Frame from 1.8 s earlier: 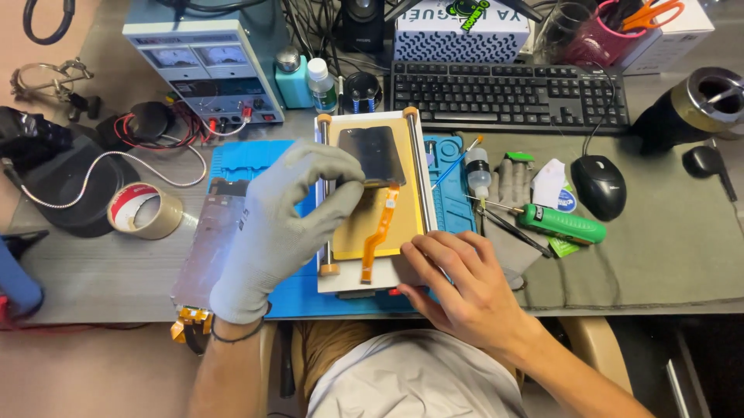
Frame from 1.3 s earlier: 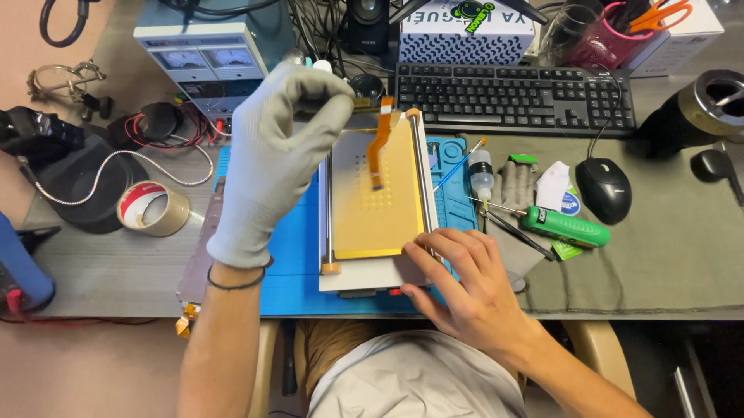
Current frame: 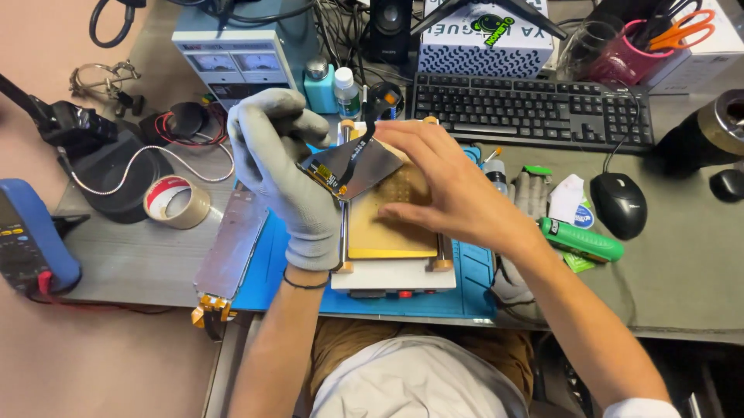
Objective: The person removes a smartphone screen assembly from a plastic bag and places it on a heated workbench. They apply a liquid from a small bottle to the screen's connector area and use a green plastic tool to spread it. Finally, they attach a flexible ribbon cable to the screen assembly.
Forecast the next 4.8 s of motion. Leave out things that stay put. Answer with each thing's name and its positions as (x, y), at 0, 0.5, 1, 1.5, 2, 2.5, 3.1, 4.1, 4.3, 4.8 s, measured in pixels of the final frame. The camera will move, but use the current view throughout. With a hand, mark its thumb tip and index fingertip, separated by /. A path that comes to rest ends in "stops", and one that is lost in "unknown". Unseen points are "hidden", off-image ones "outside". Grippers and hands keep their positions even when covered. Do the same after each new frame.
black smartphone screen assembly with flex cable: (355, 166) (352, 160) (483, 164) (580, 210) (627, 211) (619, 211) (610, 212) (478, 268) (476, 267) (473, 272)
left hand: (258, 111)/(291, 115) (222, 113)/(268, 94) (371, 189)/(380, 173) (393, 234)/(394, 207) (395, 239)/(391, 212) (387, 237)/(386, 211) (392, 189)/(402, 170) (397, 259)/(436, 218) (377, 199)/(386, 151) (379, 192)/(388, 147)
right hand: (379, 211)/(379, 142) (379, 195)/(323, 138) (526, 182)/(429, 132) (649, 230)/(526, 170) (698, 235)/(571, 169) (686, 237)/(566, 171) (678, 235)/(557, 173) (483, 286)/(431, 241) (479, 286)/(433, 240) (480, 292)/(427, 241)

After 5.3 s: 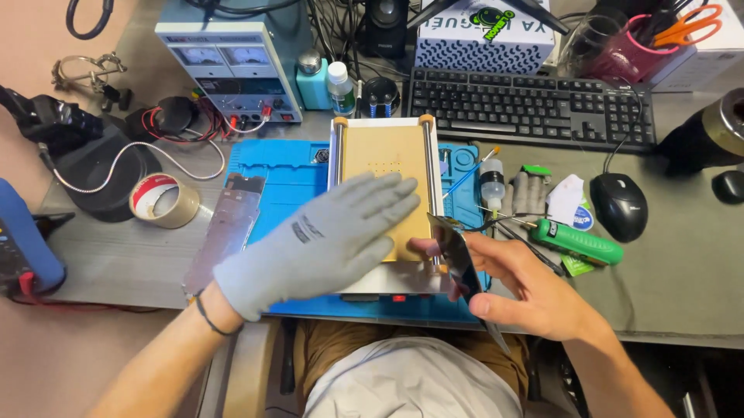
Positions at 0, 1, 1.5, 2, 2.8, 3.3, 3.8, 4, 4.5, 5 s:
black smartphone screen assembly with flex cable: (464, 275) (467, 271) (470, 278) (497, 284) (501, 283) (504, 283) (504, 281) (512, 276) (515, 285) (432, 195)
left hand: (385, 231)/(407, 187) (364, 190)/(357, 140) (396, 182)/(404, 139) (390, 198)/(384, 138) (390, 204)/(384, 140) (391, 213)/(384, 140) (392, 216)/(386, 143) (408, 292)/(406, 221) (404, 293)/(413, 282) (426, 303)/(411, 286)
right hand: (470, 300)/(423, 242) (473, 296)/(440, 208) (470, 297)/(443, 209) (512, 301)/(464, 218) (519, 304)/(472, 215) (523, 300)/(479, 221) (522, 297)/(478, 221) (529, 292)/(485, 209) (531, 296)/(486, 217) (407, 211)/(452, 136)

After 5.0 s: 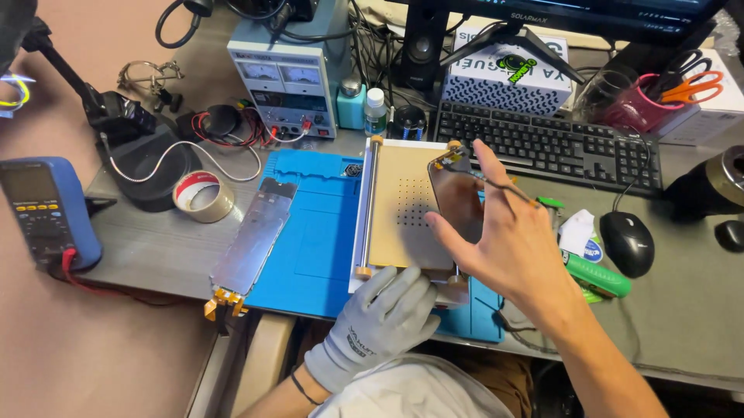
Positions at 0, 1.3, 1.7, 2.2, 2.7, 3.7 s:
black smartphone screen assembly with flex cable: (458, 209) (426, 227) (417, 253) (420, 212) (420, 193) (416, 196)
left hand: (443, 309)/(432, 292) (416, 252)/(408, 197) (407, 228)/(405, 191) (408, 169)/(408, 142) (408, 152)/(409, 134) (398, 193)/(405, 180)
right hand: (435, 221)/(480, 159) (426, 160)/(429, 117) (415, 143)/(404, 125) (438, 104)/(423, 88) (433, 82)/(423, 70) (428, 88)/(421, 77)

